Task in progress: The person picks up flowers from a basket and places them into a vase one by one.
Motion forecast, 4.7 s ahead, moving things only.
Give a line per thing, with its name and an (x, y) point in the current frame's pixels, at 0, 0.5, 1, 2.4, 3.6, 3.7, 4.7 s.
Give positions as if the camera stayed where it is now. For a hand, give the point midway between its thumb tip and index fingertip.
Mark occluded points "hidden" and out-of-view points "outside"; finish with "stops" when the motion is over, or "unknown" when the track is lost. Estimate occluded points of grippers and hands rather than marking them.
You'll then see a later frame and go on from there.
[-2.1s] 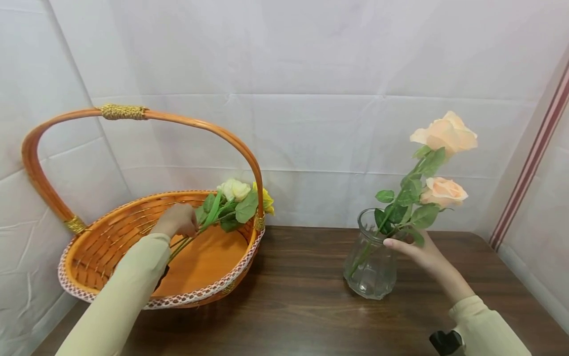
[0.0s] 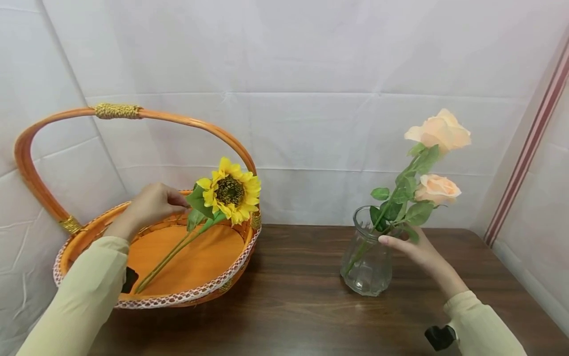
yellow sunflower: (213, 196) (232, 184) (263, 172) (343, 111) (365, 131) (366, 136) (363, 183)
left hand: (188, 209) (207, 205) (228, 206) (310, 175) (358, 185) (357, 189) (352, 208)

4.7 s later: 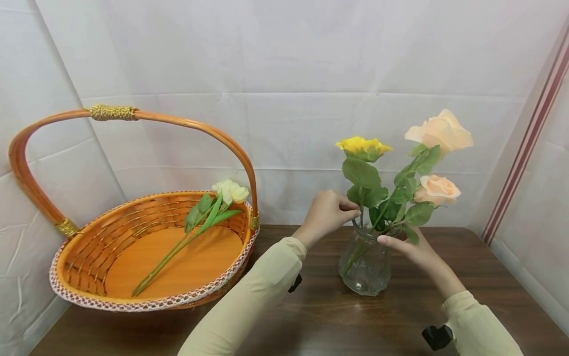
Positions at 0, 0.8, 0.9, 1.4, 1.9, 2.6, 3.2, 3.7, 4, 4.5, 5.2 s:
left hand: (351, 209) (331, 210) (325, 209) (294, 207) (254, 201) (214, 193) (196, 199) (190, 215) (185, 223) (178, 236) (175, 241)

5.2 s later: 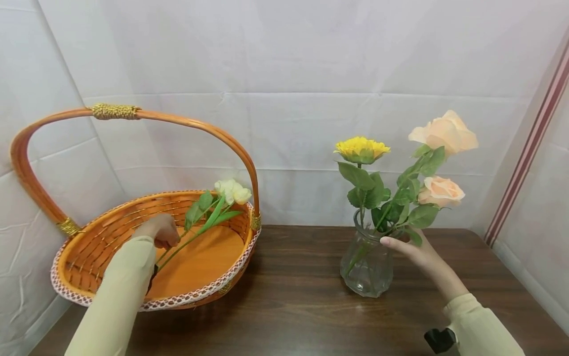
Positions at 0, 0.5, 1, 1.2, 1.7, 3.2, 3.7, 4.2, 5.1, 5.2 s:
cream white rose: (201, 207) (187, 196) (190, 191) (196, 193) (200, 190) (232, 191) (259, 183) (279, 168) (345, 119) (348, 109)
pale tulip: (207, 224) (191, 221) (190, 218) (193, 216) (204, 228) stops
left hand: (176, 241) (167, 230) (175, 224) (178, 224) (179, 221) (203, 218) (226, 215) (248, 209) (314, 184) (320, 181)

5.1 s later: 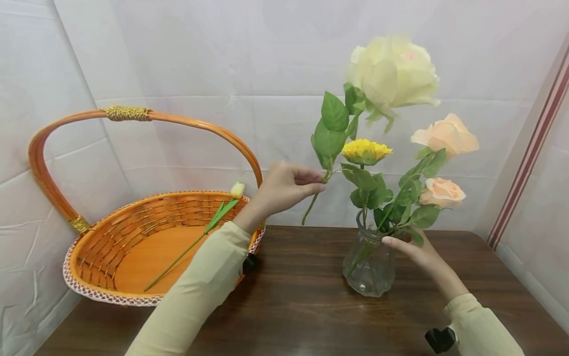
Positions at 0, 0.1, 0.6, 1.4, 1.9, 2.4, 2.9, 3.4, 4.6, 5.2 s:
cream white rose: (349, 122) (351, 112) (357, 102) (370, 136) (375, 158) (398, 204) stops
left hand: (318, 184) (324, 181) (352, 169) (363, 189) (363, 206) (344, 206) (329, 197) (293, 187) (228, 193) (215, 206)

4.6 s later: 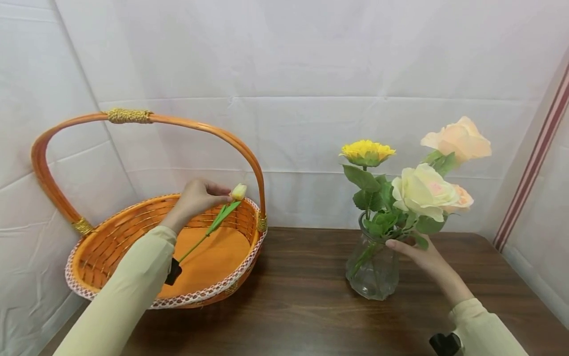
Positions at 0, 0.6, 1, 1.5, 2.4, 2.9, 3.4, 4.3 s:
pale tulip: (213, 227) (213, 227) (213, 227) (215, 227) (204, 204) (212, 204) (226, 202) (276, 179)
left hand: (230, 196) (217, 208) (203, 227) (201, 238) (194, 216) (200, 214) (213, 212) (259, 198)

